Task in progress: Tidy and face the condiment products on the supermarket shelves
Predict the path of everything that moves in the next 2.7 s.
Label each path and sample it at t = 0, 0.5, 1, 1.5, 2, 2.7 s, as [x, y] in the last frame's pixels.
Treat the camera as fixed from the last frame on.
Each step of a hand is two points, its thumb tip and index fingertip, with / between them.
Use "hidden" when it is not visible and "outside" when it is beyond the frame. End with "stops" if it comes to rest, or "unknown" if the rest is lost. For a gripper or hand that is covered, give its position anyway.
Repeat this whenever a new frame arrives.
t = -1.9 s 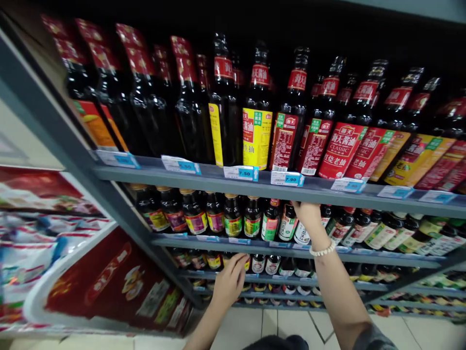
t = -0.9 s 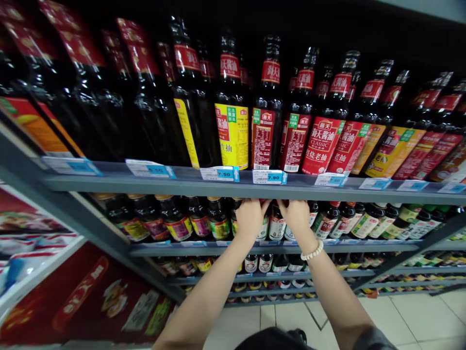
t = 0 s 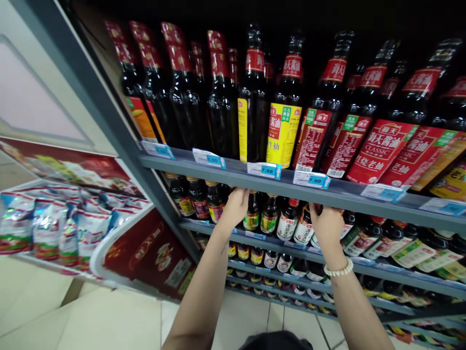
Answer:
left hand: [249, 189]/[252, 188] [256, 192]/[253, 187] [257, 191]/[245, 184] [274, 195]/[274, 188] [280, 192]/[274, 180] [280, 200]/[273, 188]

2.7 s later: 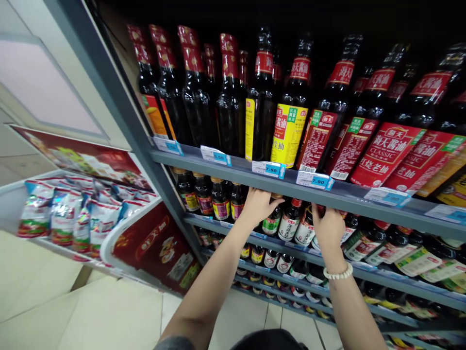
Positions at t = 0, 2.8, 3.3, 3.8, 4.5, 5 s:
small bottle with yellow and purple label: [221, 200] [211, 198] [208, 197] stops
left hand: [282, 200]/[276, 187] [210, 179]/[215, 175] [212, 183]/[208, 174] [212, 184]/[213, 174] [197, 175]/[190, 168] [170, 170]/[177, 168]

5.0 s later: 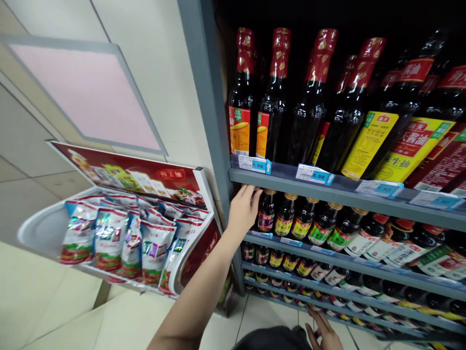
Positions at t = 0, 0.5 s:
left hand: [261, 193]/[262, 189] [259, 191]/[250, 183]

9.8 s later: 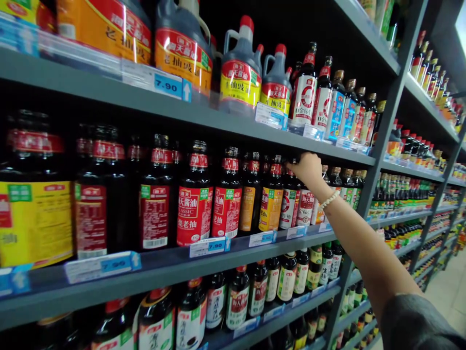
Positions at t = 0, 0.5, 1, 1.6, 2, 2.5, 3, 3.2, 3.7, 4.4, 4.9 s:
right hand: [288, 164]/[298, 163] [287, 165]/[295, 160] [269, 160]/[281, 160] [276, 162]/[275, 155] [276, 163]/[275, 154] [276, 163]/[275, 154] [277, 163]/[276, 155] [276, 163]/[277, 155] [276, 163]/[276, 156] stops

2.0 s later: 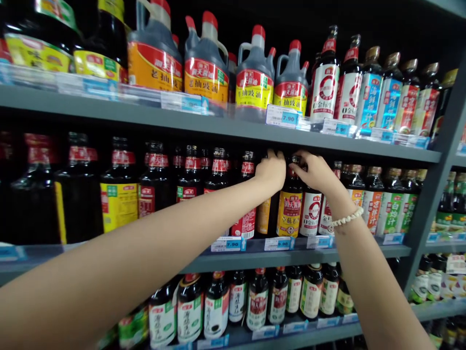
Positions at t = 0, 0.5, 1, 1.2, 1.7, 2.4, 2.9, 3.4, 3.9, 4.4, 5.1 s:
soy sauce bottle with dark red label: [189, 182] [189, 182] [189, 182] [189, 182] [189, 182] [189, 182] [189, 182] [185, 196] stops
soy sauce bottle with dark red label: [154, 185] [154, 185] [154, 185] [154, 185] [154, 185] [154, 185] [154, 185] [154, 185] [154, 185] [132, 202] [137, 200]
left hand: [276, 167]/[278, 159] [277, 164]/[273, 159] [282, 163]/[275, 155] [281, 163]/[275, 146] [247, 156]/[248, 148] [226, 155]/[230, 144] [224, 160]/[220, 148] [192, 154]/[196, 140] [192, 156]/[190, 147] [151, 140]/[163, 133] [164, 150]/[154, 155]

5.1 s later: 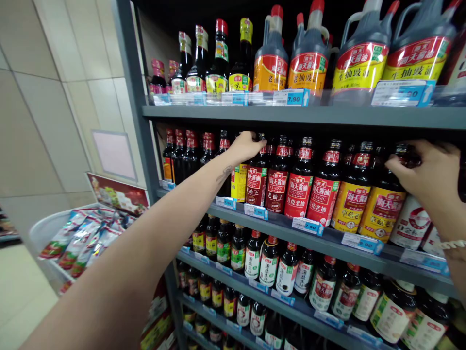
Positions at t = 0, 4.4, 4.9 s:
left hand: [268, 140]/[261, 145] [179, 128]/[185, 124] [187, 135]/[187, 126]

